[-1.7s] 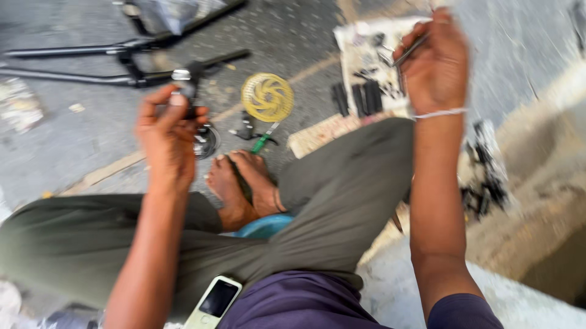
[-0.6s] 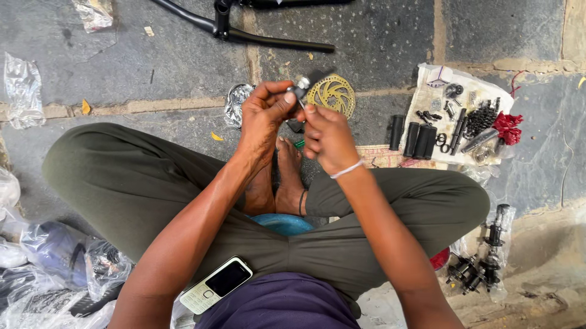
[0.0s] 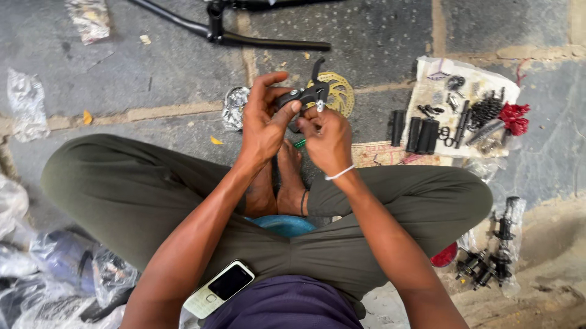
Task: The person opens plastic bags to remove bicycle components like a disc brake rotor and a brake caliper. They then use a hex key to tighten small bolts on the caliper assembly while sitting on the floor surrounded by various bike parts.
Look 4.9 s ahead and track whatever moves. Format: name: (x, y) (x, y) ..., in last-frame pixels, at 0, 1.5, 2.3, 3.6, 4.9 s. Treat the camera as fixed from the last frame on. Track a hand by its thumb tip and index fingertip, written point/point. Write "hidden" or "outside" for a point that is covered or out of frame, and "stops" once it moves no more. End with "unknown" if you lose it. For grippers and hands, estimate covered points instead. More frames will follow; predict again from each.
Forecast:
hex key: hidden (391, 90) (338, 95) hidden (363, 143)
black brake lever: (309, 92) (271, 70) stops
black brake lever: (305, 121) (305, 121) (302, 89) (304, 101) (301, 119)
left hand: (298, 105)/(285, 76) (259, 95)/(267, 106) (282, 91)/(280, 80) (297, 113)/(289, 88) (297, 110)/(299, 118)
right hand: (299, 117)/(300, 117) (405, 73)/(392, 72) (345, 106)/(339, 112) (306, 123)/(303, 119) (363, 114)/(372, 113)

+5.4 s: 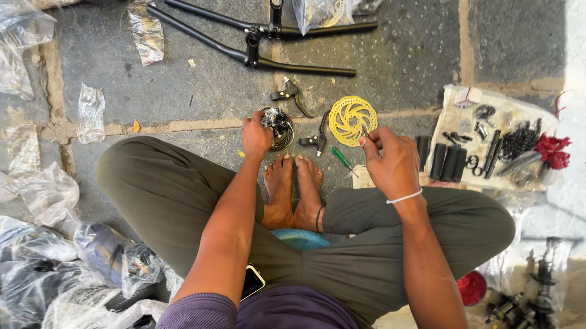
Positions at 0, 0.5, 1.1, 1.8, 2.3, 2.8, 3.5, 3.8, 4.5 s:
hex key: (365, 133) (370, 134) (330, 127) (350, 121) (352, 126) (344, 126) (325, 150) (265, 221) (320, 126)
black brake caliper: (270, 120) (279, 96) (310, 139) (306, 150) (305, 154) (302, 156) (291, 174) (281, 155) (288, 141)
small clear plastic bag: (270, 118) (277, 91) (311, 137) (305, 145) (305, 152) (304, 156) (289, 179) (274, 182) (288, 137)
left hand: (270, 131)/(261, 112) (267, 88)/(280, 77) (305, 107)/(319, 122) (316, 127)/(321, 125) (314, 129)/(322, 128) (311, 124)/(319, 123) (313, 142)/(314, 154) (285, 121)/(288, 130) (288, 95)/(305, 107)
right hand: (362, 140)/(372, 142) (372, 132)/(367, 129) (325, 128)/(328, 125) (326, 124)/(330, 123) (330, 127)/(331, 124) (324, 132)/(328, 129) (315, 154)/(323, 161) (269, 207)/(275, 203) (295, 150)/(301, 144)

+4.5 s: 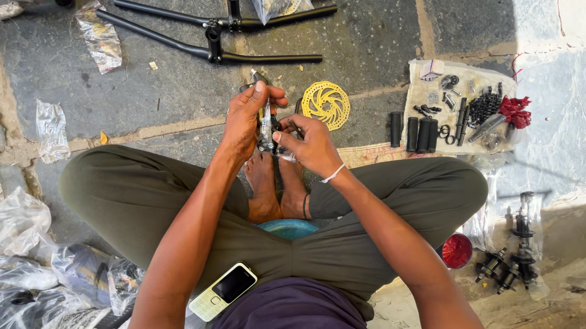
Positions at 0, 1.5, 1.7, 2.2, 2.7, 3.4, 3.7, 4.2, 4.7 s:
hex key: (298, 110) (321, 95) (316, 108) (315, 93) (308, 95) (311, 92) (311, 91) (298, 100) (308, 114)
black brake caliper: (267, 128) (279, 108) (270, 106) (266, 109) (270, 100) (273, 101) (275, 102) (283, 116) (290, 121)
small clear plastic bag: (266, 123) (104, 11) stops
left hand: (261, 81)/(280, 92) (259, 89)/(287, 94) (249, 86)/(272, 93) (248, 84)/(263, 95) (253, 90)/(260, 94) (261, 91)/(264, 88) (260, 91)/(275, 89) (273, 99)/(283, 93) (285, 106)/(295, 97)
right hand: (275, 137)/(280, 131) (318, 101)/(313, 98) (311, 109)/(302, 107) (314, 103)/(307, 103) (312, 105)/(304, 107) (316, 101)/(309, 103) (316, 102)/(310, 99) (306, 110)/(308, 100) (318, 124)/(319, 111)

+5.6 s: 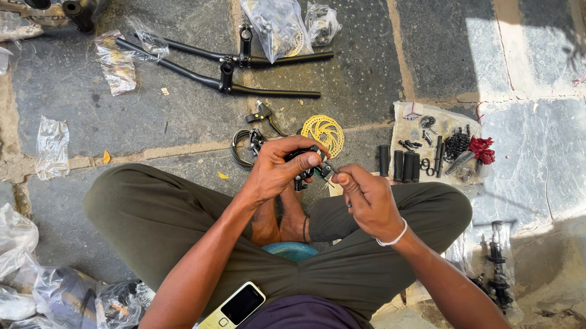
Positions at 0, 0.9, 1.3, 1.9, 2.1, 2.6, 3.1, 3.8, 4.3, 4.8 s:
hex key: (335, 172) (326, 163) (346, 133) (321, 149) (319, 153) (354, 136) (377, 127) (370, 139) (353, 144) (365, 142)
black brake caliper: (311, 167) (302, 163) (282, 131) (296, 151) (296, 153) (251, 130) (209, 145) (245, 129) (254, 97) (223, 95)
left hand: (316, 158)/(323, 152) (304, 142)/(312, 148) (257, 113)/(277, 114) (284, 130)/(292, 135) (282, 132)/(288, 139) (236, 106)/(249, 118) (214, 146)/(210, 145) (237, 103)/(262, 118) (230, 90)/(248, 87) (194, 94)/(214, 85)
right hand: (340, 179)/(334, 181) (340, 169)/(331, 179) (344, 142)/(340, 138) (322, 154)/(315, 154) (321, 155)/(314, 157) (356, 137)/(352, 138) (379, 130)/(373, 131) (369, 137)/(365, 137) (354, 142)/(348, 142) (364, 138)/(361, 138)

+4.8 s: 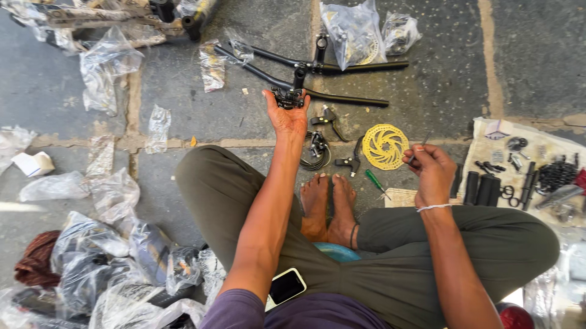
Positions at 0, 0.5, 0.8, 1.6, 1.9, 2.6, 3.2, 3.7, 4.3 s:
hex key: (418, 151) (423, 148) (420, 145) (432, 131) (430, 133) (419, 144) (408, 150) (397, 148) (402, 151)
black brake caliper: (288, 97) (282, 102) (279, 103) (265, 150) stops
black brake caliper: (317, 144) (317, 144) (317, 144) (312, 131) (309, 139) (322, 117) (324, 122) (322, 122) (304, 120)
left hand: (262, 93)/(281, 87) (256, 96)/(269, 91) (255, 100)/(269, 94) (325, 132)/(306, 132) (303, 127)/(302, 129) (321, 120)/(323, 119) (316, 99)/(334, 127) (316, 99)/(331, 127) (281, 90)/(293, 115)
right hand: (417, 146)/(414, 146) (421, 146)/(417, 147) (418, 145)/(414, 146) (434, 133)/(426, 133) (431, 135)/(423, 134) (421, 143)/(413, 143) (409, 148)/(403, 148) (397, 147)/(391, 147) (401, 150)/(396, 150)

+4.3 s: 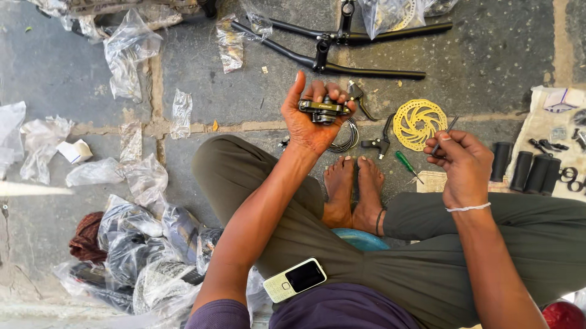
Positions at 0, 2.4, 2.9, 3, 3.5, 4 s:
hex key: (445, 136) (490, 120) (459, 129) (453, 130) (451, 129) (451, 136)
black brake caliper: (324, 109) (288, 137) stops
clear plastic bag with brake rotor: (392, 15) (416, 45) (348, 140) (340, 144) (330, 152) (355, 121)
left hand: (297, 74)/(312, 102) outside/(341, 9) (313, 126)/(314, 130) (311, 134)/(307, 139) (355, 173)/(340, 157) (346, 119)/(339, 119)
right hand: (443, 135)/(437, 135) (499, 121)/(492, 113) (458, 128)/(452, 124) (455, 127)/(448, 123) (450, 128)/(443, 125) (454, 136)/(447, 127)

